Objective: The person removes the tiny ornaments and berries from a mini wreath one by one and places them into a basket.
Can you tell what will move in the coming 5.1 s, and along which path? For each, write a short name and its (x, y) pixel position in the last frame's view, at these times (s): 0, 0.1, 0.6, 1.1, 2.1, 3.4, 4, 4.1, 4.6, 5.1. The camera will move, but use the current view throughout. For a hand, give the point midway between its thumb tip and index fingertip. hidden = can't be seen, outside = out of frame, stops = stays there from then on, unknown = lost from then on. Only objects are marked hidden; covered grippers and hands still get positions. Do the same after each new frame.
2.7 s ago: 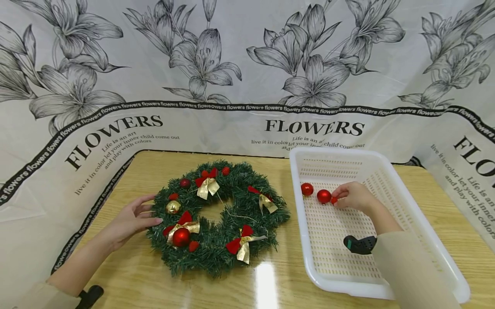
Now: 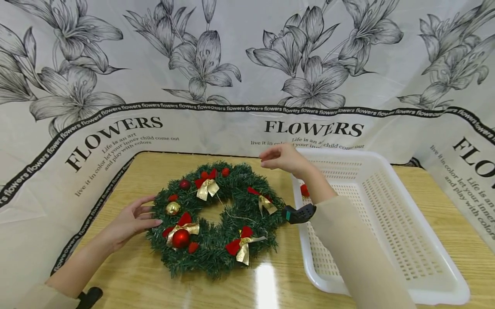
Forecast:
small red berry: (226, 172) (226, 172) (226, 172) (226, 172) (225, 171) (227, 163) (229, 161) (230, 160) (244, 156) (260, 155)
right hand: (268, 161) (265, 161) (252, 165) (240, 165) (233, 170) (233, 164) (236, 162) (237, 162) (251, 158) (267, 155)

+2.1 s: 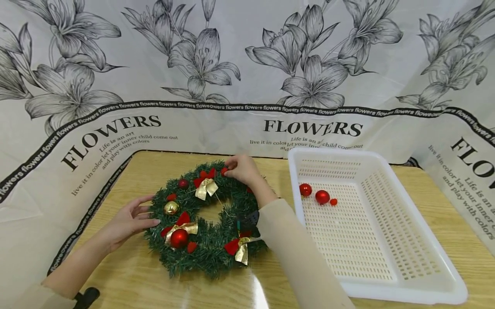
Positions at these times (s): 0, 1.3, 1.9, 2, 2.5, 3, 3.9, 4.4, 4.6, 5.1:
small red berry: (224, 171) (226, 163) (228, 161) (229, 160) (243, 155) (259, 155) (287, 153) (301, 156) (306, 159) (322, 171)
right hand: (232, 169) (232, 164) (235, 162) (236, 161) (251, 157) (266, 155) (293, 152) (306, 156) (312, 159) (326, 171)

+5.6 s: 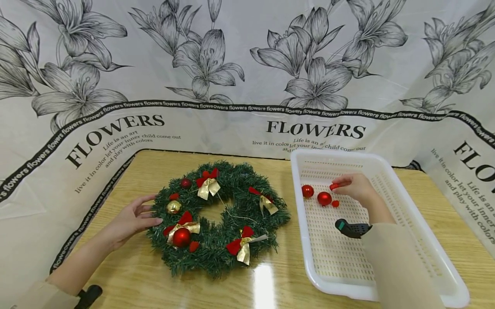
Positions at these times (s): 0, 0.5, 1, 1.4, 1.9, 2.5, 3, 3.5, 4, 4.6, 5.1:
right hand: (338, 187) (342, 195) (341, 191) (333, 178) (318, 167) (303, 160) (290, 156) (271, 156) (249, 161) (228, 163) (216, 168)

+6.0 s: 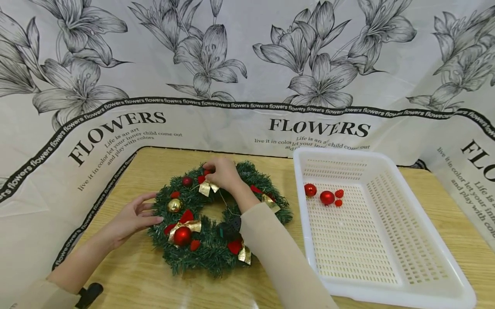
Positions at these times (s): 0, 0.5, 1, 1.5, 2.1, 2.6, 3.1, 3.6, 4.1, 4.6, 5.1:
small red berry: (207, 173) (206, 171) (206, 163) (207, 158) (219, 151) (241, 147) (259, 150) (278, 155) (294, 162) (307, 169) (308, 190)
right hand: (212, 172) (212, 171) (212, 164) (213, 157) (226, 150) (247, 147) (266, 149) (284, 154) (299, 160) (312, 168) (315, 190)

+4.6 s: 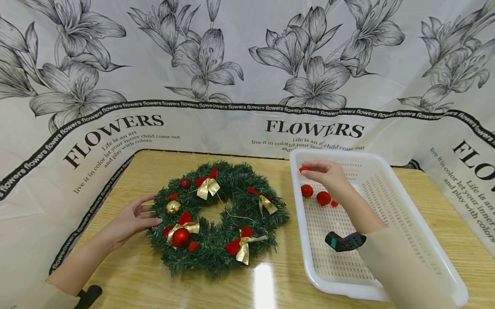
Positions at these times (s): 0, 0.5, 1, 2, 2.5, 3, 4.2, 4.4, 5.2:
small red berry: (303, 169) (305, 190) (307, 208) stops
right hand: (308, 168) (312, 190) (312, 203) (303, 164) (268, 155) (235, 158) (192, 172) (191, 173) (189, 182)

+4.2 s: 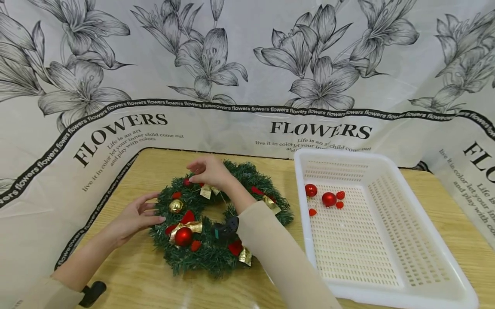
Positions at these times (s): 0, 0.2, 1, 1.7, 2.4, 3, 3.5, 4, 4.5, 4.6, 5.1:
dark red bauble: (188, 181) (188, 181) (188, 182) (189, 179) (192, 170) (198, 164) (206, 162) (223, 158) (245, 162) (250, 163) (274, 170)
right hand: (196, 173) (195, 174) (193, 183) (193, 179) (198, 168) (205, 163) (213, 161) (231, 157) (253, 161) (259, 162) (282, 169)

